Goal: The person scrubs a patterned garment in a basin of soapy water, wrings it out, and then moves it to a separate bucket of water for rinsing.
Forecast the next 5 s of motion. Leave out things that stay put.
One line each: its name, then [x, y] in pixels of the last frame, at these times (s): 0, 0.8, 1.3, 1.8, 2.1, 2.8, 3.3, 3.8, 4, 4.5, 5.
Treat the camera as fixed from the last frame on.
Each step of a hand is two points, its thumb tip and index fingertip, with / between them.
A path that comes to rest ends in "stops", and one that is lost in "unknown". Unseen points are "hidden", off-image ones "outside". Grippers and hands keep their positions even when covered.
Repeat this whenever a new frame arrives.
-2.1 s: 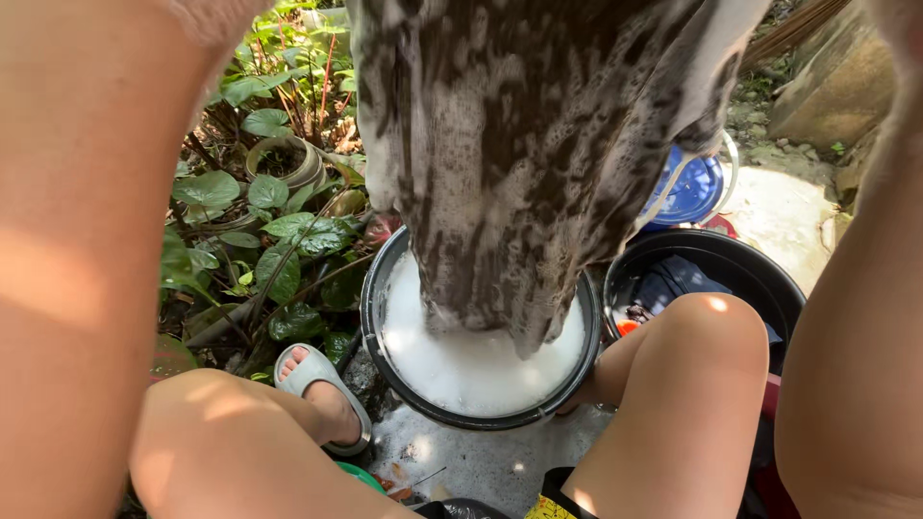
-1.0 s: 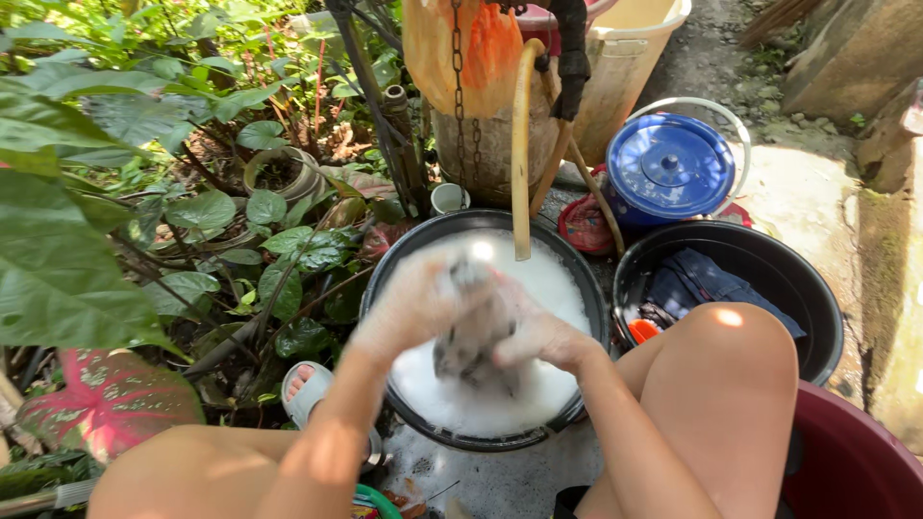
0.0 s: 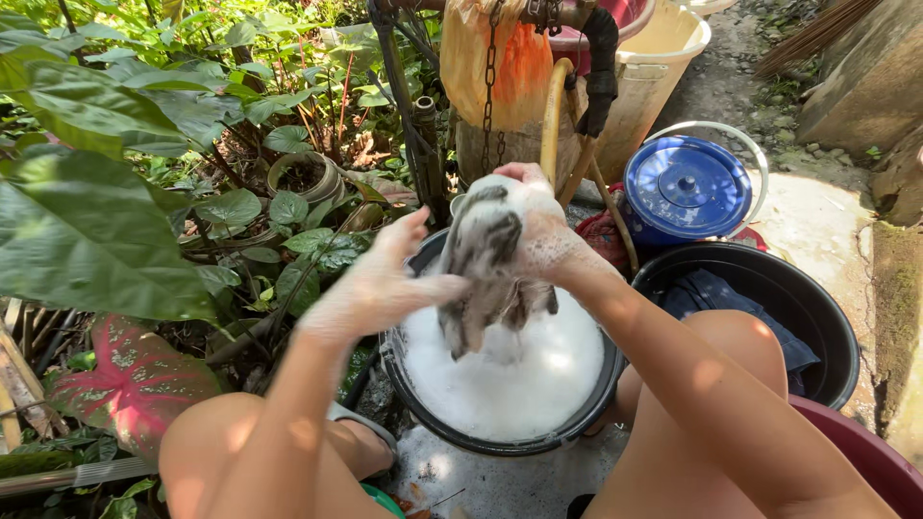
olive-brown garment: [493, 257] [490, 197] [509, 196] [501, 258] [504, 277] [487, 215] [570, 135] [546, 142] [547, 150] [567, 150] [515, 199]
left hand: [453, 295]/[422, 215] [484, 219]/[468, 195] [497, 236]/[469, 174] [542, 280]/[540, 275] [527, 321]/[536, 306] [511, 193]/[492, 180] [542, 259]/[470, 172] [534, 292]/[526, 234] [548, 290]/[536, 202] [450, 207]/[509, 233] [453, 229]/[476, 232]
right hand: [479, 225]/[474, 199] [540, 210]/[529, 165] [520, 159]/[516, 133] [518, 211]/[500, 201] [529, 257]/[517, 232] [473, 276]/[463, 249] [482, 196]/[484, 167] [517, 222]/[492, 216] [530, 232]/[506, 225] [476, 232]/[476, 207] [475, 247]/[470, 217]

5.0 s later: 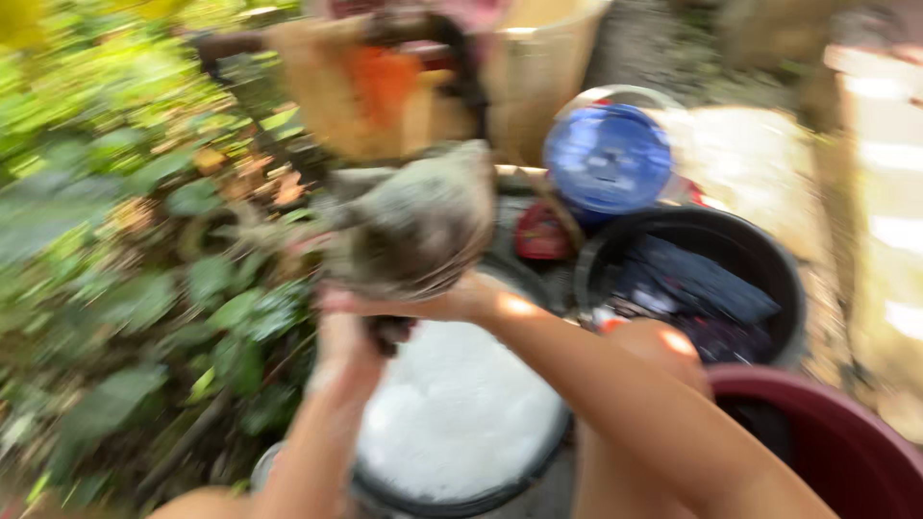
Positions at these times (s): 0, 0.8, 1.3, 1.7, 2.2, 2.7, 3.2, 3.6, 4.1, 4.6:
olive-brown garment: [411, 231] [781, 404] [734, 484] stops
small black garment: [663, 310] [663, 310] hidden hidden hidden [681, 299] [747, 213] [740, 212] [741, 210] [625, 246]
left hand: [353, 276]/[382, 272] [784, 337]/[744, 326] [742, 339]/[723, 332] [719, 303]/[706, 292] [742, 293]/[720, 281] [712, 283]/[684, 268] [749, 284]/[677, 206] [737, 222]/[704, 177] [737, 202]/[713, 205] [586, 230]/[572, 233]
right hand: [358, 311]/[353, 272] [735, 422]/[763, 384] [771, 374]/[763, 363] [641, 333]/[644, 328] [602, 336]/[610, 332] [682, 301]/[696, 300] [772, 217]/[796, 214] [795, 243]/[724, 240] [769, 194]/[735, 200] [677, 209]/[658, 233]

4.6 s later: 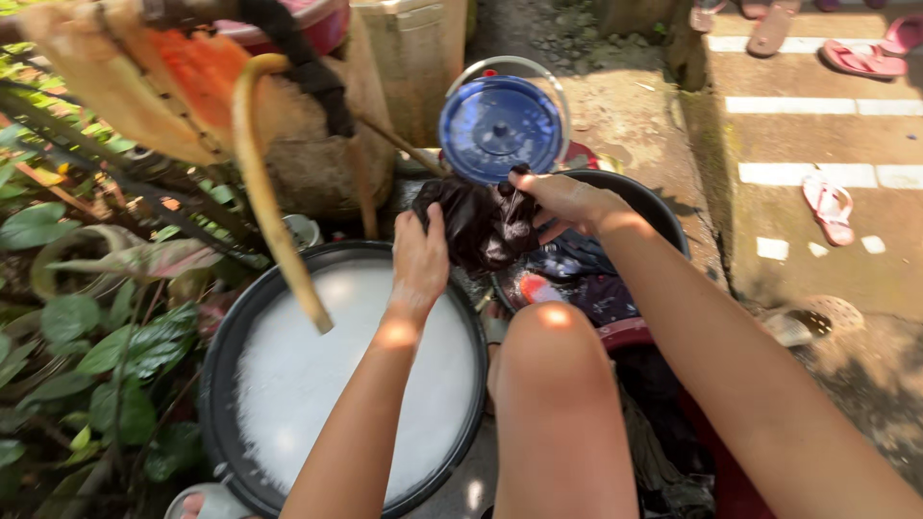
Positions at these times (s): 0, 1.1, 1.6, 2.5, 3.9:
small black garment: [479, 221] [329, 435] [300, 464] [354, 392] [304, 410]
left hand: [433, 214]/[426, 218] [328, 403]/[336, 401] [285, 398]/[311, 379] [346, 445]/[349, 446] [238, 391]/[269, 374]
right hand: [513, 175]/[507, 201] [346, 425]/[335, 400] [271, 417]/[288, 420] [385, 435]/[374, 420] [335, 409]/[320, 394]

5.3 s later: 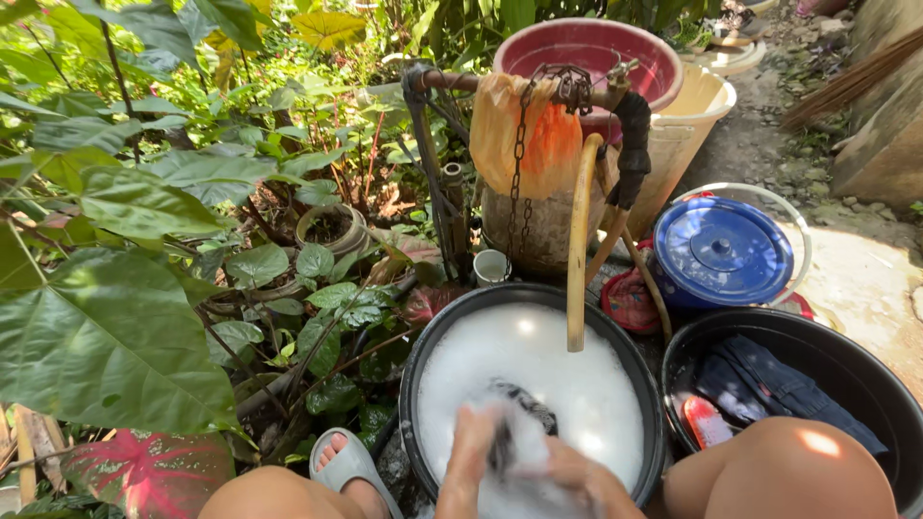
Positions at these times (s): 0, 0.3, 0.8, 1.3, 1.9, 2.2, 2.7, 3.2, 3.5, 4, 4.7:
small black garment: [516, 425] [503, 418] [524, 411] [490, 428] [529, 423] [496, 398] [508, 413] [499, 419] [505, 422] [479, 412] [494, 392]
left hand: [493, 405]/[495, 408] [467, 394]/[478, 393] [505, 377]/[516, 395] [477, 392]/[510, 395] [531, 378]/[534, 392] [453, 323]/[483, 331] [501, 382]/[514, 403] [489, 412]/[490, 420] [496, 392]/[498, 391] [463, 363]/[483, 366] [464, 367]/[486, 362]
right hand: [532, 469]/[522, 469] [523, 391]/[509, 403] [523, 383]/[523, 390] [504, 398]/[500, 401] [539, 373]/[530, 354] [544, 372]/[522, 359] [513, 386]/[510, 396] [576, 390]/[573, 383] [516, 412]/[503, 365] [499, 383]/[499, 372] [533, 390]/[535, 340]

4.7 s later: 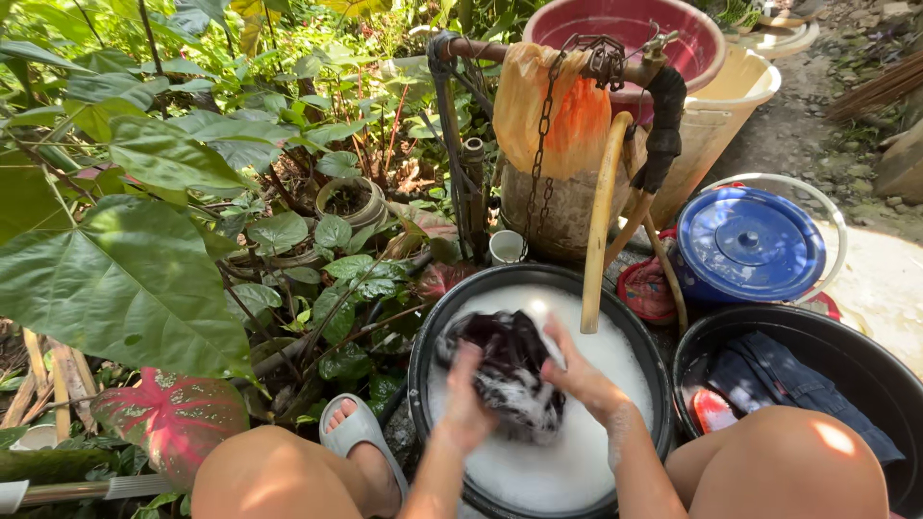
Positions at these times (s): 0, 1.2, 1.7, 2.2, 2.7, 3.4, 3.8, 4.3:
small black garment: [508, 372] [504, 366] [505, 377] [511, 416] [510, 381] [504, 403] [521, 398] [517, 408]
left hand: [481, 345]/[502, 342] [469, 340]/[496, 345] [528, 353]/[530, 362] [516, 378]/[533, 382] [485, 338]/[505, 339] [494, 371]/[513, 374] [508, 359]/[523, 357] [496, 448]/[489, 441]
right hand: [547, 373]/[552, 325] [604, 366]/[594, 368] [533, 398]/[526, 364] [503, 381]/[511, 380] [546, 356]/[560, 339] [508, 376]/[509, 378] [527, 367]/[536, 376] [527, 459]/[513, 428]

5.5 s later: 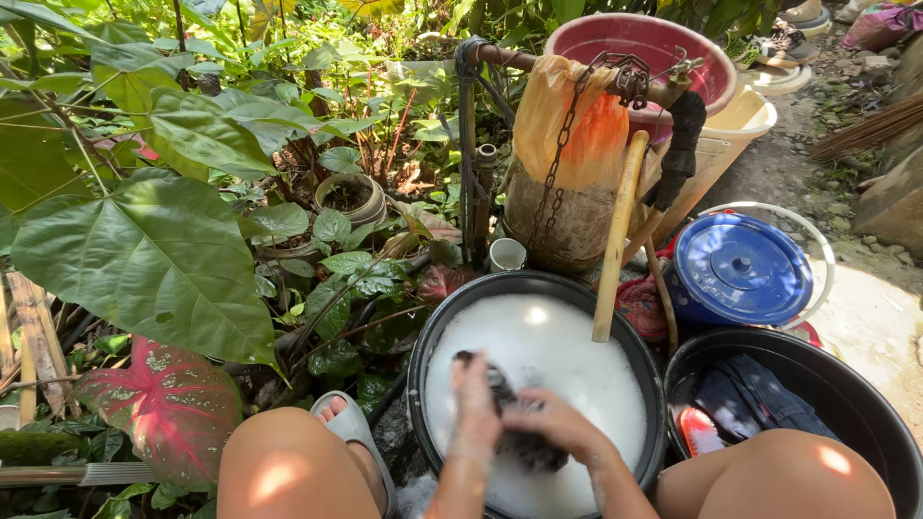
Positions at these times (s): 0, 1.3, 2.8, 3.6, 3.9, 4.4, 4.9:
small black garment: [516, 418] [528, 404] [532, 417] [550, 430] [529, 391] [536, 389] [510, 383]
left hand: [481, 359]/[490, 362] [500, 412]/[488, 402] [473, 352]/[486, 355] [554, 374]/[556, 381] [485, 324]/[506, 333] [525, 360]/[539, 383] [503, 375]/[510, 383]
right hand: [522, 407]/[525, 393] [530, 461]/[527, 438] [547, 393]/[536, 396] [571, 368]/[560, 347] [579, 370]/[555, 351] [556, 361]/[550, 361] [616, 382]/[599, 377]

